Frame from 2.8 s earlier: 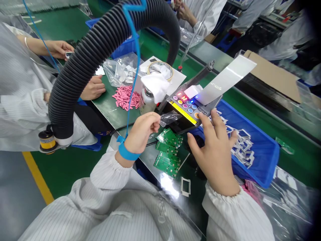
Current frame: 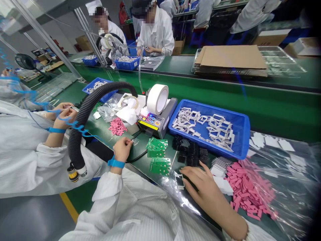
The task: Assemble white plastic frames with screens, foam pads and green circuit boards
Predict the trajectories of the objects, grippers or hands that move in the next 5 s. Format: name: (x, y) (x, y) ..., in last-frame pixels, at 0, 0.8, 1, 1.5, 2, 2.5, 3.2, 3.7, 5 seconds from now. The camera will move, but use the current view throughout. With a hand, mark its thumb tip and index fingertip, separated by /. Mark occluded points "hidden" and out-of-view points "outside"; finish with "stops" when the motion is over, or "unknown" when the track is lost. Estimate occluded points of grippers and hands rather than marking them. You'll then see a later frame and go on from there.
white plastic frame: (179, 180) (179, 180) (179, 180) (179, 180) (179, 180) (179, 180) (179, 180) (179, 180) (177, 187)
clear tape strip: (135, 141) (113, 139) (112, 140) hidden hidden hidden hidden hidden hidden
left hand: (132, 141)/(131, 143) (109, 136)/(106, 135) (107, 137)/(105, 136) (110, 136)/(107, 135) (112, 137)/(112, 139) unknown
right hand: (185, 179)/(179, 173) (176, 183)/(170, 179) (176, 184)/(171, 180) (172, 183)/(167, 180) (171, 183)/(167, 180) (169, 183)/(164, 179) (205, 172)/(200, 164) (211, 142)/(207, 136) (184, 184)/(178, 181)

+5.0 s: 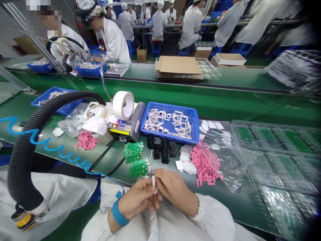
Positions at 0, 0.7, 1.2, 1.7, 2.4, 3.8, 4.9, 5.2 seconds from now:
white plastic frame: (154, 183) (138, 183) (82, 204) (45, 219) (101, 221) (127, 197) (117, 201) (114, 204)
dark glass screen: hidden hidden (149, 156) (141, 171) (121, 204) (136, 180) (133, 192) (130, 191)
left hand: (155, 185)/(159, 190) (133, 177)/(141, 176) (79, 199)/(86, 195) (41, 212)/(47, 209) (81, 228)/(113, 219) (119, 201)/(137, 191) (105, 190)/(127, 199) (100, 197)/(126, 202)
right hand: (158, 179)/(154, 177) (154, 156)/(154, 149) (140, 158)/(142, 158) (31, 224)/(37, 218) (124, 195)/(119, 199) (146, 181)/(146, 189) (139, 213)/(134, 181) (137, 213)/(132, 179)

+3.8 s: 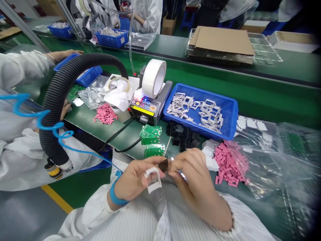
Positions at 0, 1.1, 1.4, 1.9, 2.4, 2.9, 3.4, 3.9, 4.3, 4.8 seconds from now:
white plastic frame: (153, 179) (144, 182) (141, 185) (158, 200) (159, 199) (160, 196) (160, 188) (149, 166) (155, 177) (159, 177)
dark glass screen: (164, 165) (165, 178) (162, 177) (171, 179) (170, 175) (171, 175) (170, 172) (163, 161) (162, 171) (161, 175)
left hand: (147, 183)/(163, 176) (133, 168)/(155, 183) (129, 175)/(155, 186) (153, 216)/(175, 196) (155, 216)/(175, 194) (157, 213)/(176, 191) (159, 198)/(173, 184) (141, 154)/(159, 162) (147, 168)/(168, 173) (152, 169)/(170, 172)
right hand: (176, 169)/(174, 177) (173, 202)/(169, 168) (171, 202)/(165, 164) (179, 166)/(178, 173) (178, 165)/(178, 173) (180, 165)/(178, 173) (177, 162)/(175, 169) (175, 169)/(174, 172) (165, 181)/(164, 158) (166, 174)/(164, 163)

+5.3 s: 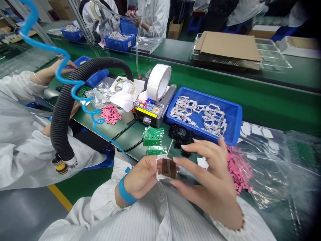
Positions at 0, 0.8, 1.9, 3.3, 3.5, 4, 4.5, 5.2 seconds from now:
white plastic frame: (163, 167) (172, 172) (176, 173) (148, 160) (155, 169) (150, 166) (161, 163) (173, 168)
dark glass screen: (168, 169) (172, 173) (176, 173) (148, 160) (155, 169) (150, 165) hidden hidden
white square pad: hidden hidden (195, 162) (159, 153) (171, 164) (186, 156) (164, 160) (172, 166)
left hand: (155, 162)/(175, 165) (166, 165)/(181, 168) (167, 167)/(183, 166) (139, 153)/(156, 156) (146, 161)/(165, 165) (139, 162)/(159, 157) (160, 170)/(163, 154) (166, 161)/(177, 162)
right hand: (176, 173)/(178, 161) (177, 179)/(176, 164) (198, 159)/(197, 156) (175, 172)/(174, 176) (177, 171)/(170, 160) (189, 157)/(175, 147) (170, 169)/(161, 162) (231, 166)/(224, 165)

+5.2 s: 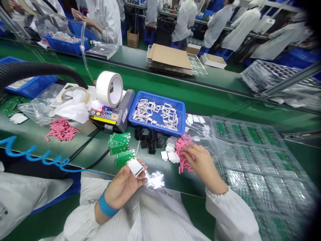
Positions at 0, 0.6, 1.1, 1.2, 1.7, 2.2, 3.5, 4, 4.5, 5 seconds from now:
white plastic frame: (136, 169) (139, 172) (139, 171) (138, 171) (131, 176) (111, 166) (20, 211) (36, 205) (123, 163) (126, 163)
dark glass screen: hidden hidden hidden hidden hidden hidden (21, 211) (36, 206) (123, 163) (126, 163)
white square pad: (135, 167) (138, 170) (138, 169) (138, 169) (131, 174) (111, 165) hidden hidden hidden hidden
small clear tape piece: hidden hidden hidden hidden hidden hidden (107, 129) (102, 134) (126, 169) (131, 158)
left hand: (128, 164)/(139, 161) (130, 167)/(143, 164) (130, 165)/(143, 164) (130, 165)/(143, 164) (125, 173)/(137, 165) (105, 167)/(118, 157) (11, 217)/(12, 202) (38, 209)/(40, 194) (121, 164)/(126, 158) (121, 165)/(127, 156)
right hand: (182, 151)/(179, 151) (179, 147)/(177, 149) (179, 146)/(177, 148) (179, 145)/(177, 147) (142, 171)/(140, 176) (120, 179)/(117, 167) (106, 126)/(114, 132) (103, 132)/(108, 140) (125, 170)/(126, 177) (133, 156)/(133, 161)

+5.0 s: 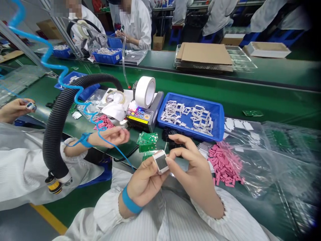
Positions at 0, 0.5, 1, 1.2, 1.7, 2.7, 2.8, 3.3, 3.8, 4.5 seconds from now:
white plastic frame: (161, 162) (144, 159) (131, 162) (134, 165) (151, 163) hidden hidden hidden hidden hidden
dark glass screen: (161, 162) (144, 158) hidden hidden hidden hidden hidden hidden hidden hidden
white square pad: hidden hidden (130, 162) (133, 165) (149, 163) hidden hidden hidden hidden hidden
pink foam strip: hidden hidden (133, 162) (140, 165) (153, 167) hidden hidden hidden hidden hidden
green circuit board: (148, 156) (148, 156) (150, 158) (153, 156) (156, 172) (145, 186) (148, 182) (177, 148) (228, 101) (245, 106)
left hand: (158, 164)/(161, 156) (142, 156)/(144, 154) (132, 165)/(134, 159) (138, 169)/(140, 159) (143, 158)/(154, 156) (146, 170)/(162, 183) (148, 169)/(163, 175) (177, 156)/(178, 142) (145, 155)/(146, 152) (141, 152)/(143, 150)
right hand: (169, 156)/(169, 162) (152, 182)/(149, 159) (155, 161)/(157, 161) (159, 156)/(163, 161) (163, 177)/(163, 178) (161, 170)/(155, 175) (161, 168)/(154, 169) (186, 155)/(186, 155) (226, 102)/(228, 99) (198, 116)/(199, 113)

